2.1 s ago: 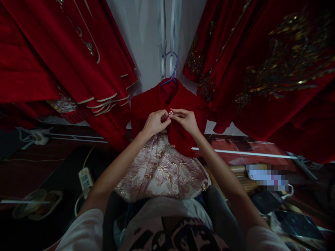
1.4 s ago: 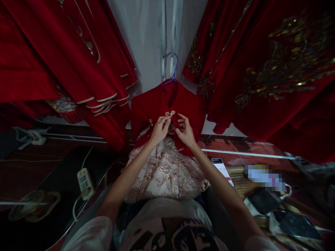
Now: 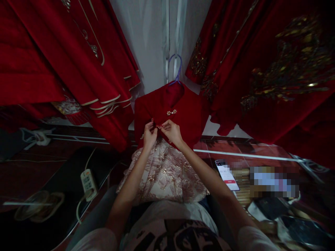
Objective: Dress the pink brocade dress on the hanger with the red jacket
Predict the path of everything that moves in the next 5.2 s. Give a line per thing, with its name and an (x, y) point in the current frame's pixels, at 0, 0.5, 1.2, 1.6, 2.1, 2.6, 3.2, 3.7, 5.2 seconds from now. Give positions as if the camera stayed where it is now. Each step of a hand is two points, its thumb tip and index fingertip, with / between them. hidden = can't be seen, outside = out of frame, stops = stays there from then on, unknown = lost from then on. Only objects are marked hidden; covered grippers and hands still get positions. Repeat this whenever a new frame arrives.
left hand: (156, 128)/(153, 123) (153, 125)/(151, 123) (156, 124)/(155, 122) (156, 124)/(155, 122) (156, 125)/(155, 123) (155, 140)/(151, 132) (166, 152)/(166, 144) (165, 143)/(163, 139) (163, 141)/(163, 140)
right hand: (161, 128)/(163, 127) (159, 125)/(160, 125) (159, 124)/(160, 124) (159, 123)/(160, 124) (159, 123)/(160, 124) (168, 135)/(168, 134) (172, 140)/(174, 140) (168, 141)/(172, 141) (165, 138)/(167, 138)

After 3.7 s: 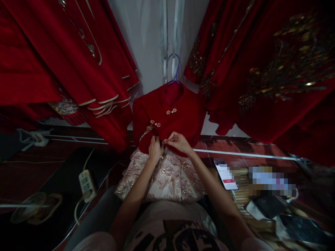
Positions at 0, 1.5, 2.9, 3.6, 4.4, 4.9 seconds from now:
left hand: (163, 143)/(161, 139) (161, 141)/(161, 140) (162, 137)/(164, 137) (154, 124)/(155, 124) (165, 115)/(167, 113) (174, 113)/(175, 112)
right hand: (166, 141)/(170, 141) (163, 139)/(165, 138) (167, 143)/(169, 139) (168, 144)/(170, 140) (172, 148)/(174, 144) (174, 149)/(174, 144)

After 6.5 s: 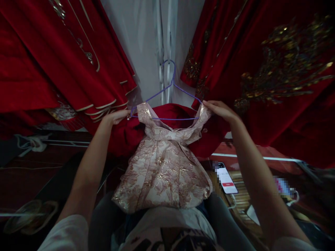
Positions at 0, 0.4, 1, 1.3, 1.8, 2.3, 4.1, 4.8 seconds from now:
red jacket with flower clasps: (169, 120) (164, 127) (164, 127) (164, 127) (164, 127) (164, 127) hidden (127, 135)
left hand: (135, 113)/(135, 115) (138, 103)/(143, 104) (139, 122)/(139, 124) (166, 117)/(166, 118) (174, 122)/(173, 124) (175, 123)/(175, 125) unknown
right hand: (204, 101)/(205, 110) (203, 104)/(202, 105) (203, 121)/(206, 123) (200, 109)/(199, 110) (215, 108)/(213, 110) (215, 103)/(213, 104) (200, 98)/(200, 101) (199, 98)/(200, 102)

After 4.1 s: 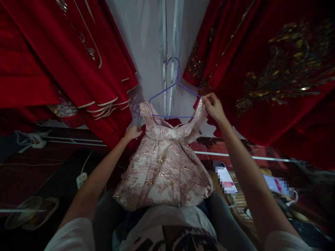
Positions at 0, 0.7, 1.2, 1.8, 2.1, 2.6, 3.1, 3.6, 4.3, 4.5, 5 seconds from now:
red jacket with flower clasps: hidden (129, 133) (153, 122) (152, 115) (152, 116) (165, 111) (173, 112) (175, 110) (169, 119) stops
pink brocade dress: (165, 160) (166, 161) (170, 162) (163, 174) stops
right hand: (204, 97)/(204, 100) (203, 97)/(203, 101) (203, 98)/(204, 104) (172, 115)/(175, 113) (170, 118)/(175, 117) (193, 95)/(193, 92) (213, 114)/(212, 109) (208, 103)/(207, 110) (176, 111)/(172, 114) (171, 119)/(172, 116) (172, 118)/(174, 116)

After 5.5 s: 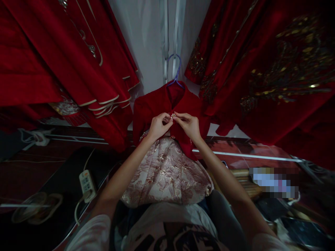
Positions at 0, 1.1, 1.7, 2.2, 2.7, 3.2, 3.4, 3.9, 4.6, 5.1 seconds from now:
left hand: (172, 121)/(172, 120) (173, 129)/(176, 129) (157, 126)/(157, 126) (157, 129)/(156, 122) (156, 124)/(156, 121) (156, 125)/(156, 123) (157, 131)/(155, 124) (150, 139)/(152, 135) (168, 151)/(168, 146) (173, 155)/(179, 150)
right hand: (175, 118)/(174, 114) (178, 128)/(180, 119) (167, 128)/(169, 125) (164, 134)/(166, 129) (161, 123)/(161, 119) (160, 122)/(160, 121) (162, 127)/(161, 125) (172, 140)/(173, 135) (178, 144)/(179, 141) (179, 150)/(182, 144)

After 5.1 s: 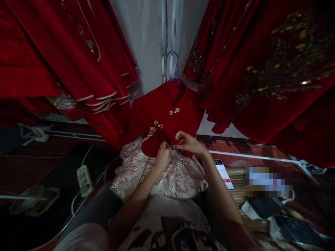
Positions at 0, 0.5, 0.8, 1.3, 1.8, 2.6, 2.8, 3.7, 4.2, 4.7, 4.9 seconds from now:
left hand: (169, 152)/(175, 147) (171, 152)/(175, 146) (169, 149)/(170, 144) (166, 140)/(164, 137) (165, 140)/(165, 138) (162, 139)/(160, 135) (161, 140)/(160, 138) (166, 141)/(164, 140) (157, 129)/(157, 128) (157, 122)/(157, 122) (155, 120)/(153, 119)
right hand: (174, 147)/(178, 140) (173, 148)/(177, 143) (171, 150)/(172, 143) (170, 144)/(171, 140) (169, 137)/(169, 135) (176, 131)/(175, 129) (184, 126)/(182, 126) (169, 139)/(167, 137) (172, 141)/(170, 140) (170, 141)/(168, 140) (162, 140)/(160, 137)

